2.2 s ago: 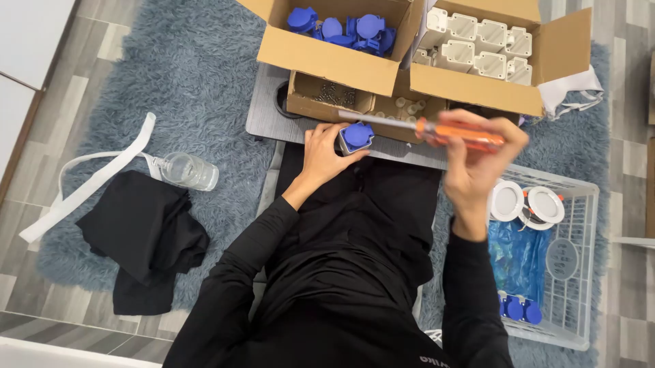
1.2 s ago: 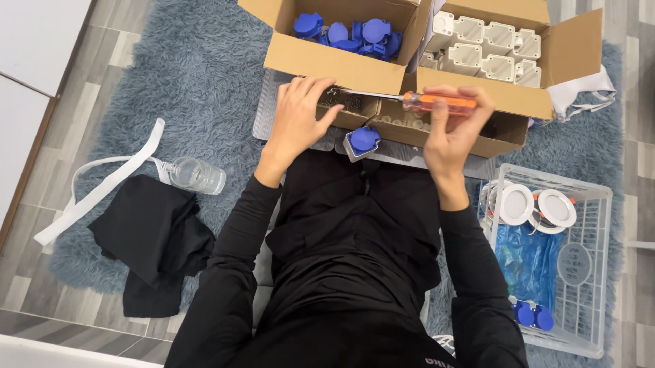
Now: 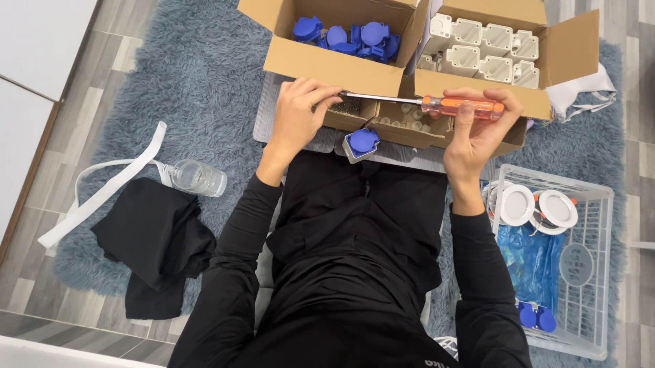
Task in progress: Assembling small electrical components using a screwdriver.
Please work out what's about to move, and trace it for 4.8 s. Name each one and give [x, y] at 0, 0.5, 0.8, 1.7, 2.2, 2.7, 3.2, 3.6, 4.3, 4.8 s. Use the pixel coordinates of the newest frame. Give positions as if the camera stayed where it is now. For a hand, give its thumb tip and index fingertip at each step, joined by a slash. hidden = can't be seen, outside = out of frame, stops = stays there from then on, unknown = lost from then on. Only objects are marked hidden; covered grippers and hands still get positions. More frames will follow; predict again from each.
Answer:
orange-handled screwdriver: [428, 103] [443, 109] [456, 107] [424, 112] [408, 106] [403, 105] stops
small dark screw: [341, 93] [349, 115] [367, 132] [373, 143] hidden hidden hidden hidden hidden hidden
left hand: [341, 97]/[344, 92] [344, 120]/[347, 113] [366, 142]/[367, 130] [363, 159]/[370, 142] [365, 158]/[370, 140] stops
right hand: [468, 101]/[485, 89] [465, 107]/[508, 81] [470, 100]/[535, 55] [429, 100]/[461, 64] [404, 108]/[422, 53] [419, 113]/[411, 52] [384, 96]/[409, 53] [400, 111]/[399, 57] [402, 105]/[404, 45] [415, 111]/[404, 44]

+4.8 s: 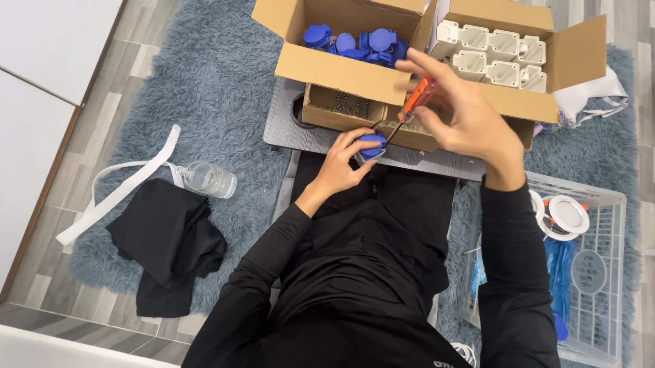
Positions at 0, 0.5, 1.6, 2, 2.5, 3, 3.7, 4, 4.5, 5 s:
orange-handled screwdriver: [408, 110] [407, 111] [409, 112] [408, 116] [408, 109] [406, 97] [403, 102] [424, 98] [432, 97] [435, 99]
left hand: [373, 163]/[377, 144] [374, 162]/[377, 144] [374, 163]/[378, 143] [377, 161]/[380, 142] [378, 163]/[382, 139] [379, 167]/[381, 141] [388, 160]/[371, 133] [358, 109]/[347, 92] [353, 95]/[354, 86] [352, 93]/[352, 90]
right hand: [423, 117]/[411, 52] [401, 94]/[416, 60] [402, 116]/[404, 65] [390, 112]/[396, 75] [405, 109]/[417, 61] [417, 95]/[444, 74] [401, 102]/[425, 90] [445, 97]/[471, 88] [465, 95]/[489, 84] [468, 97]/[494, 86]

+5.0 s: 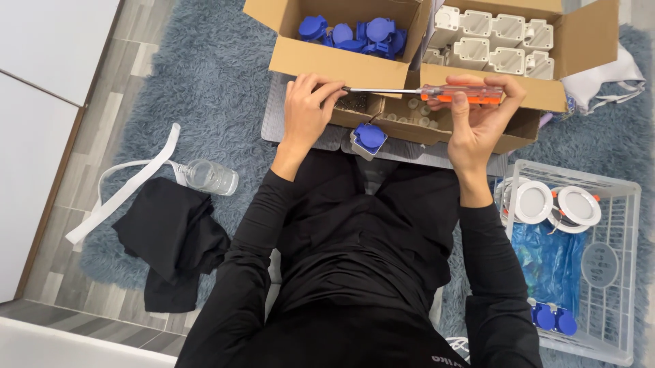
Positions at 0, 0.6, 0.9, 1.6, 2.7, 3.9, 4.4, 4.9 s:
orange-handled screwdriver: [428, 93] [438, 98] [441, 100] [460, 98] [431, 99] [408, 95] stops
small dark screw: [345, 89] [342, 89] [341, 90] [382, 139] [385, 136] hidden hidden hidden
left hand: [345, 88]/[345, 85] [337, 89]/[339, 84] [336, 94]/[337, 87] [380, 153]/[382, 133] [374, 162]/[373, 138] stops
right hand: [462, 90]/[489, 78] [475, 96]/[507, 85] [478, 103]/[509, 92] [483, 77]/[541, 30] [444, 78]/[454, 73] [419, 93]/[413, 32] [387, 76]/[407, 37] [395, 86]/[403, 47]

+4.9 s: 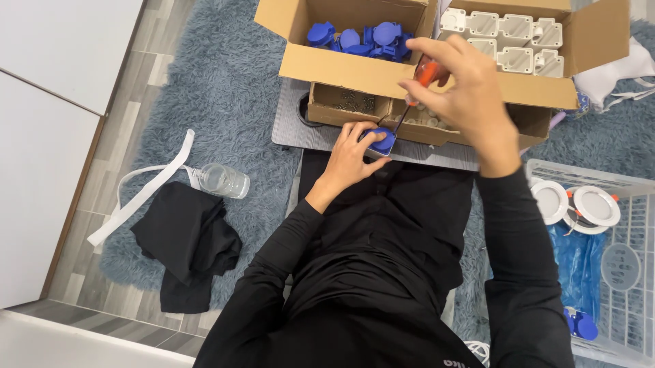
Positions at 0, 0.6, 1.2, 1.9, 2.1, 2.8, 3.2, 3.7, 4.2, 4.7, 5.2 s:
orange-handled screwdriver: [414, 94] [414, 98] [411, 96] [410, 96] [412, 95] [411, 105] [424, 98] [390, 102] [399, 102] [432, 116] [450, 118]
left hand: [387, 158]/[383, 135] [386, 158]/[383, 135] [387, 158]/[382, 135] [385, 157]/[381, 135] [385, 158]/[381, 135] [386, 162]/[382, 141] [385, 163]/[381, 144] [381, 163]/[380, 143] [391, 168]/[377, 141] [356, 111]/[350, 93] [354, 112]/[355, 104]
right hand: [403, 83]/[410, 45] [415, 102]/[410, 45] [425, 92]/[414, 35] [428, 97]/[405, 39] [412, 95]/[410, 42] [405, 96]/[419, 64] [432, 74]/[448, 53] [397, 105]/[412, 89] [407, 107]/[426, 94] [453, 120]/[480, 110] [482, 121]/[511, 118]

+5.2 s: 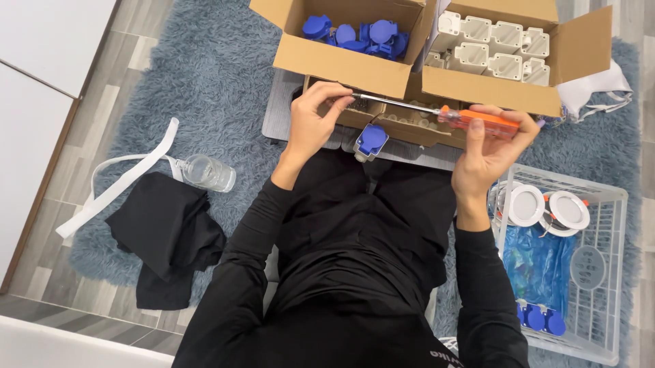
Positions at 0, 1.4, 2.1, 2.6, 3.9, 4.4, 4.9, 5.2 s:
orange-handled screwdriver: [446, 113] [465, 117] [424, 98] [414, 94] [410, 96] [413, 101] stops
small dark screw: [354, 95] [376, 140] [383, 136] hidden hidden hidden hidden hidden
left hand: [350, 102]/[351, 94] [374, 157]/[369, 131] stops
right hand: [477, 118]/[505, 116] [489, 101]/[549, 80] [431, 91]/[455, 49] [405, 72]/[430, 36] [403, 89]/[412, 40] [421, 97]/[417, 36] [397, 87]/[405, 42] [411, 93]/[417, 39]

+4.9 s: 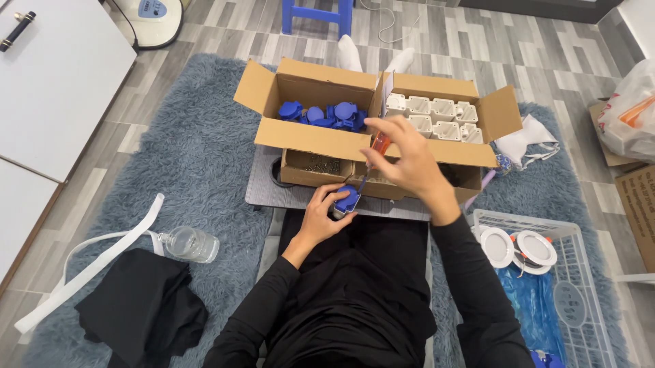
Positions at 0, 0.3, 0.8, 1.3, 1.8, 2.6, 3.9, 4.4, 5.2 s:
orange-handled screwdriver: [374, 158] [375, 162] [374, 156] [374, 158] [360, 158] [374, 166] [399, 164] [402, 166] [329, 166]
small dark screw: hidden hidden hidden hidden hidden [317, 165] [320, 156] [329, 175] hidden
left hand: [355, 213]/[349, 193] [354, 212]/[349, 192] [356, 211]/[350, 191] [356, 210]/[349, 191] [356, 211]/[351, 191] [337, 205]/[346, 187] [317, 157]/[317, 153] [329, 179]/[328, 169] [339, 176]/[332, 142]
right hand: [363, 151]/[364, 120] [374, 155]/[373, 118] [374, 153]/[371, 112] [363, 152]/[370, 120] [366, 154]/[380, 137] [387, 165]/[405, 155] [430, 165]/[450, 159] [425, 160]/[452, 143] [361, 186]/[360, 169]

